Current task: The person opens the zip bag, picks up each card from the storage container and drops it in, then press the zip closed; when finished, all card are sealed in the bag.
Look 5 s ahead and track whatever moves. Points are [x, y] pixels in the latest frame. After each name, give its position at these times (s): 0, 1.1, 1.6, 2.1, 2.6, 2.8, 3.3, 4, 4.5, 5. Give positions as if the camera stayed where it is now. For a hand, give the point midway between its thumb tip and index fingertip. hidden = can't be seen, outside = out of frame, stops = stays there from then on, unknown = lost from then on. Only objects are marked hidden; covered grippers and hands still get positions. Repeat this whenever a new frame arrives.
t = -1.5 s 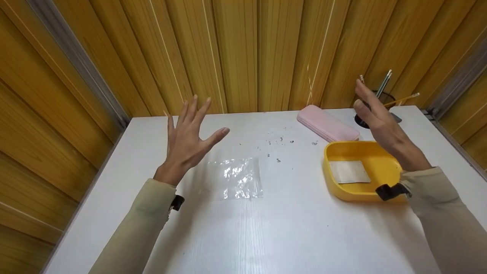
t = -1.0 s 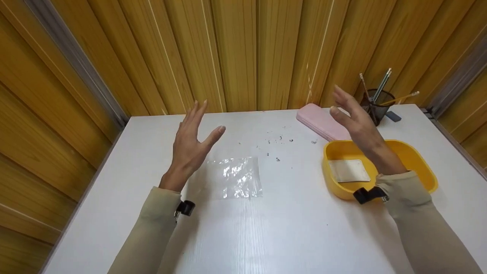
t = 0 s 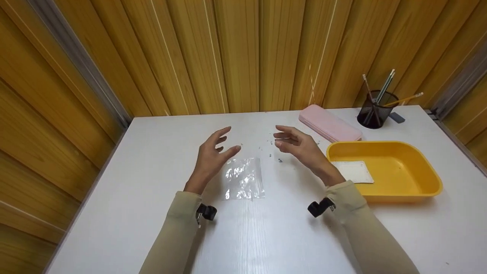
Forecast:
left hand: [239, 140] [254, 164] [255, 172] stops
right hand: [280, 138] [269, 166] [265, 171] stops

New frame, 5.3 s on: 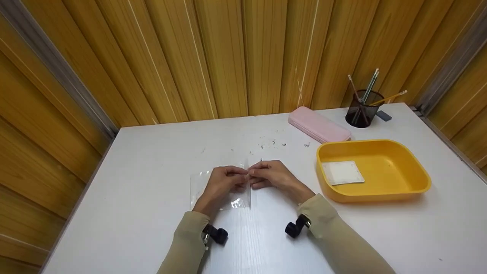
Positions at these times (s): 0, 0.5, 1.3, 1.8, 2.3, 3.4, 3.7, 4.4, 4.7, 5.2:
clear plastic zip bag: [225, 195] [226, 194] [223, 174] [223, 176] [224, 172] [230, 171] [240, 172] [244, 168] [244, 168] [238, 168]
left hand: [251, 178] [252, 177] [248, 168] [246, 166] stops
right hand: [253, 175] [253, 174] [251, 173] [249, 174] [249, 170] [250, 168] [251, 168] [252, 167] [254, 165] [255, 161]

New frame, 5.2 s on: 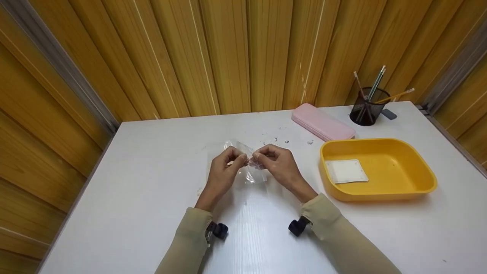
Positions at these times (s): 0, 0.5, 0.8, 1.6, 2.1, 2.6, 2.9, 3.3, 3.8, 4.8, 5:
clear plastic zip bag: [240, 164] [232, 158] [231, 155] [238, 149] [238, 146] [240, 141] [243, 140] [244, 140] [238, 141] [240, 138] [241, 138]
left hand: [249, 160] [250, 158] [249, 158] [239, 159] [243, 153] [241, 156] stops
right hand: [257, 158] [256, 161] [256, 161] [268, 152] [265, 153] [268, 152] [274, 150] [276, 148] [265, 148] [269, 149] [269, 149]

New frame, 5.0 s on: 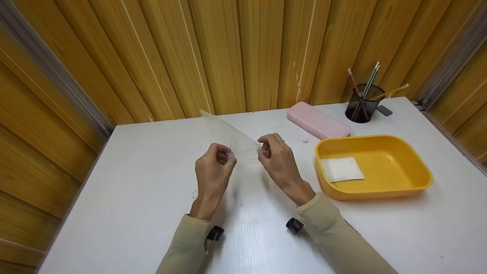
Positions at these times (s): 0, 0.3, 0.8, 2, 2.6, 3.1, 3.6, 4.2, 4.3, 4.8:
clear plastic zip bag: [234, 139] [230, 141] [234, 146] [241, 153] [243, 159] [245, 163] stops
left hand: [233, 156] [230, 152] [234, 152] [237, 135] [241, 138] stops
right hand: [263, 149] [256, 150] [261, 150] [259, 154] [262, 157] [286, 146] [332, 141] [350, 150] [351, 152] [352, 164]

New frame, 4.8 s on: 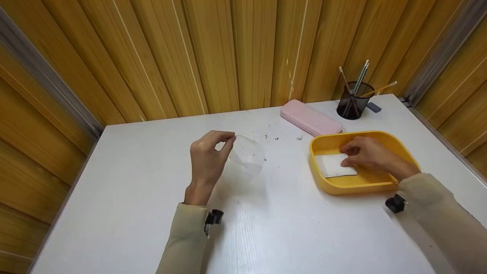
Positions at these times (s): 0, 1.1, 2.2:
white card: [336, 165] [338, 159] [297, 133]
right hand: [344, 159] [354, 150] [318, 121]

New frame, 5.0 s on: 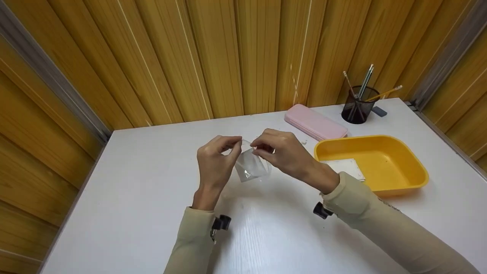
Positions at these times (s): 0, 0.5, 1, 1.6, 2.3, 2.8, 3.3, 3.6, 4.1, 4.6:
white card: [250, 164] [241, 175] stops
white card: [346, 168] [346, 168] [346, 168] [346, 168] [346, 168] [347, 169] [350, 169] [353, 168] [359, 160] [363, 140]
right hand: [257, 153] [261, 150] [304, 134] [339, 137] [351, 156] [355, 166] [361, 166] [365, 162] [367, 149] [364, 129]

